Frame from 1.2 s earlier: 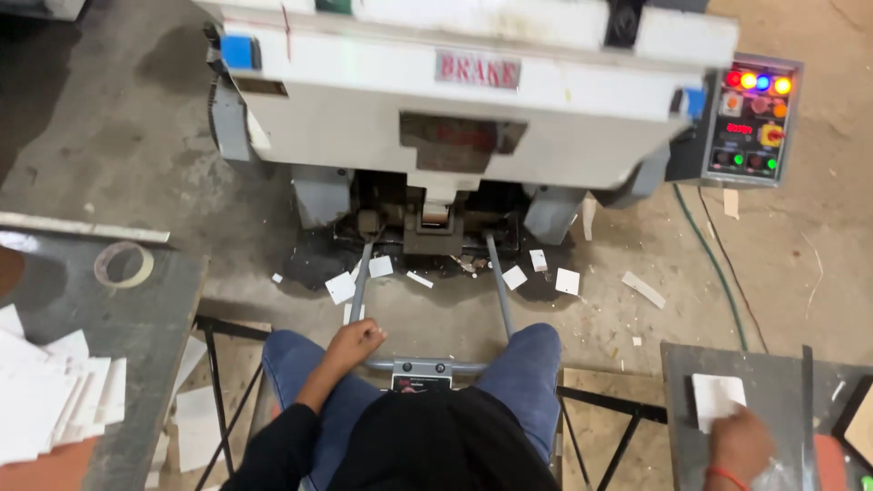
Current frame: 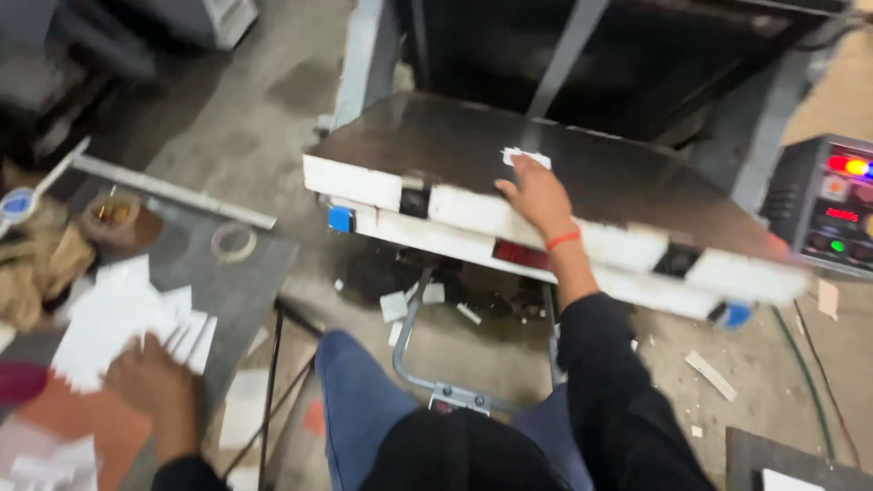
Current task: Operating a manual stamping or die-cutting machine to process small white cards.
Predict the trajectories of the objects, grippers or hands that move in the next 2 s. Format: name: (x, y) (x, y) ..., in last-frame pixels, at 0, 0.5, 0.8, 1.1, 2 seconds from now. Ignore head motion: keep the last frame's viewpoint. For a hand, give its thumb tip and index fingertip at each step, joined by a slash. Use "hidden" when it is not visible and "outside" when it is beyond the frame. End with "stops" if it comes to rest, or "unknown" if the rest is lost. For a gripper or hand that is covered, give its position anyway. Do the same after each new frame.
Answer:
small white die-cut card: (527, 160) outside outside outside (769, 489)
left hand: (164, 353)/(155, 341) (357, 350)/(357, 341) (439, 371)/(439, 362) (434, 363)/(434, 358) (475, 355)/(485, 313)
right hand: (501, 187)/(515, 161) (734, 450)/(756, 467) outside outside (510, 279)/(503, 258)

